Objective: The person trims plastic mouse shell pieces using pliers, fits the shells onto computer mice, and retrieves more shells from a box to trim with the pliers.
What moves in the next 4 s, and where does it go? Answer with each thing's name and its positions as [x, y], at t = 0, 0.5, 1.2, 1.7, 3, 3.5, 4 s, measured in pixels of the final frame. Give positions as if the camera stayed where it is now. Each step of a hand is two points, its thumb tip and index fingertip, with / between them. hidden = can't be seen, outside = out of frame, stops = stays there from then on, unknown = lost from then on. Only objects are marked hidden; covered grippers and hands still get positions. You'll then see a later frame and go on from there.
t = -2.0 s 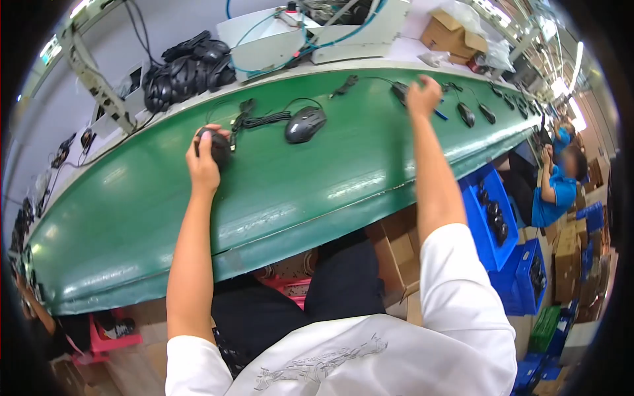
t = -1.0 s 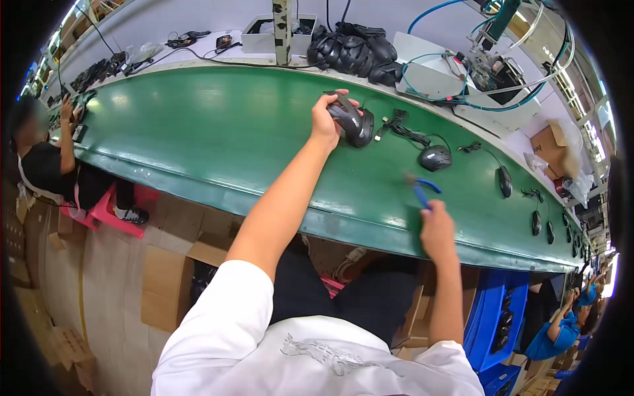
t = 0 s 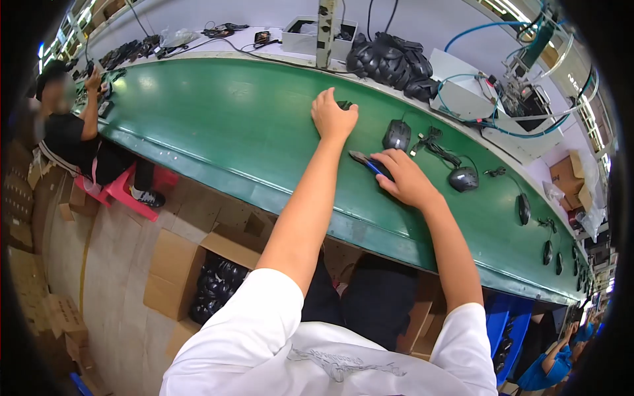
blue-handled pliers: [369, 163] [399, 148] [411, 144] [424, 142] [431, 148] [435, 149] [436, 149]
black mouse top cover with logo: [344, 106] [336, 106] [355, 113] stops
left hand: [349, 102]/[333, 91] [346, 106]/[336, 102] [259, 217]/[251, 212] [245, 313]/[242, 312] [235, 271]/[228, 270] [246, 279]/[234, 272] [248, 279]/[237, 272]
right hand: [384, 178]/[377, 157] [411, 158]/[398, 142] [417, 154]/[402, 144] [426, 145]/[419, 134] [436, 146]/[426, 138] [440, 147]/[431, 138] [442, 149]/[432, 137]

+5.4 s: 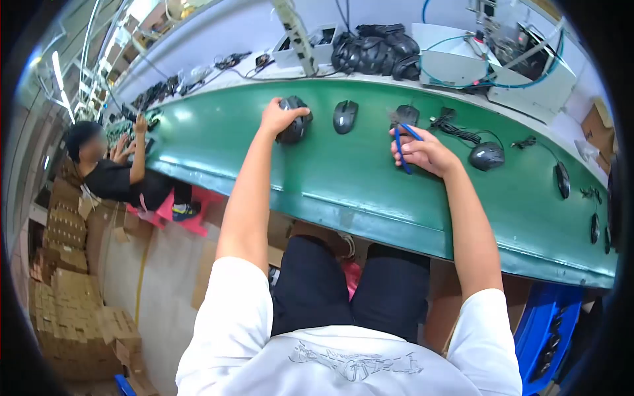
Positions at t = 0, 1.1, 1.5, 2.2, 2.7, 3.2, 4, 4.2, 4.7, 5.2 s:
blue-handled pliers: [401, 137] [411, 121] [404, 121] [402, 134] [400, 133] [398, 129] [401, 128] [399, 128] [399, 126] [384, 134]
black slotted mouse shell frame: hidden [337, 98] [368, 109] [382, 122] [377, 125] [366, 118] [375, 128] [371, 121] [360, 107] [345, 116]
left hand: [306, 107]/[289, 106] [328, 102]/[330, 90] [364, 105]/[372, 103] [375, 118]/[380, 122] [371, 115]/[377, 123] [363, 111]/[368, 116] [367, 119]/[374, 122] [365, 116]/[372, 115] [349, 114]/[349, 106] [333, 109]/[330, 105]
right hand: [408, 146]/[395, 132] [403, 138]/[404, 117] [408, 136]/[404, 108] [402, 139]/[398, 115] [405, 141]/[400, 120] [401, 140]/[397, 118] [402, 136]/[398, 117] [402, 134]/[399, 116] [403, 136]/[400, 117] [390, 142]/[384, 123]

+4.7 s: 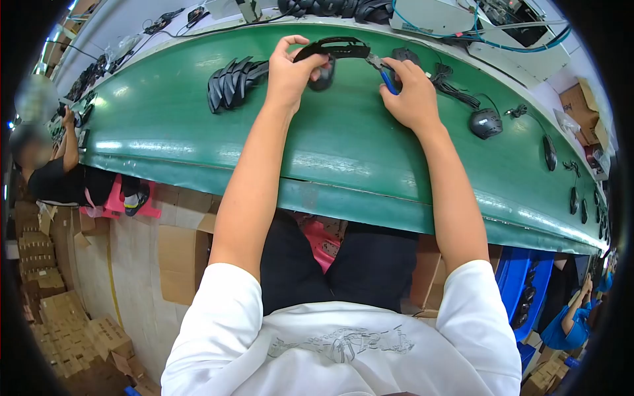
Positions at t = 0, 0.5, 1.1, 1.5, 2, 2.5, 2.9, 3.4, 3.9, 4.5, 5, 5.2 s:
blue-handled pliers: [384, 73] [365, 82] [357, 87] [352, 92] [355, 88] [354, 83] [347, 82] [346, 84] [346, 84] [344, 85] [362, 66] [363, 63]
black slotted mouse shell frame: [334, 49] [312, 61] [313, 54] [321, 55] [325, 51] [321, 42] [313, 35] [319, 38] [317, 41] [298, 39] [284, 39] [293, 45]
left hand: [319, 58]/[318, 47] [295, 52]/[292, 47] [300, 37]/[304, 37] [309, 41]/[314, 38] [312, 57]/[315, 58] [309, 54]/[315, 56] [302, 48]/[307, 46] [308, 53]/[313, 49] [304, 55]/[308, 51] [293, 50]/[294, 42] [296, 59]/[295, 48] [293, 65]/[294, 50]
right hand: [389, 86]/[386, 63] [372, 93]/[365, 70] [362, 98]/[352, 73] [354, 102]/[342, 74] [358, 97]/[347, 72] [361, 94]/[351, 69] [356, 94]/[343, 68] [353, 94]/[341, 69] [354, 92]/[342, 71] [355, 96]/[343, 74] [363, 82]/[362, 64] [357, 79]/[359, 64]

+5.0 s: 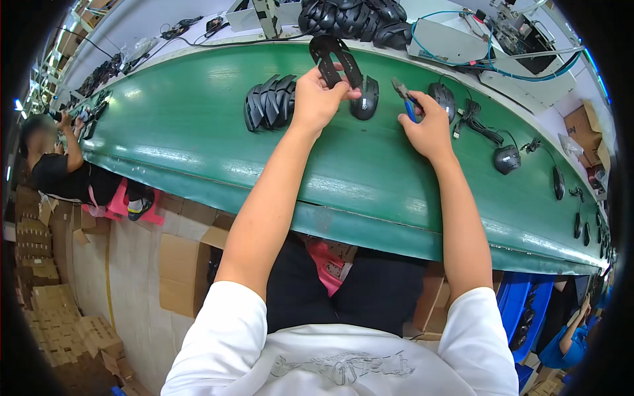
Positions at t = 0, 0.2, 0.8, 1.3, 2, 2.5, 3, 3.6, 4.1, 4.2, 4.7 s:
blue-handled pliers: [407, 100] [409, 98] [408, 109] [406, 104] [406, 101] [410, 106] [405, 92] [399, 91] [385, 91] stops
black mouse top cover with logo: [365, 99] [365, 99] [378, 117] [372, 108] [363, 85] [366, 90] [358, 90] [358, 90] hidden hidden hidden
black slotted mouse shell frame: [336, 62] [344, 70] [372, 112] [369, 105] [362, 86] [364, 94] [355, 93] [355, 93] hidden hidden hidden
black slotted mouse shell frame: hidden hidden hidden hidden hidden hidden [260, 107] [318, 47] [349, 70] [353, 72] [354, 77]
left hand: [348, 86]/[346, 73] [344, 91]/[346, 75] [366, 109]/[379, 87] [359, 102]/[370, 79] [364, 97]/[361, 87] [364, 102]/[343, 90] [257, 106]/[240, 106] [335, 58]/[315, 31] [370, 88]/[343, 57] [374, 92]/[346, 62] [376, 95]/[347, 70]
right hand: [406, 116]/[407, 97] [403, 113]/[404, 97] [398, 107]/[391, 97] [395, 108]/[388, 96] [391, 99]/[393, 93] [402, 94]/[397, 88] [407, 80]/[390, 69] [388, 97]/[387, 83] [374, 99]/[387, 82] stops

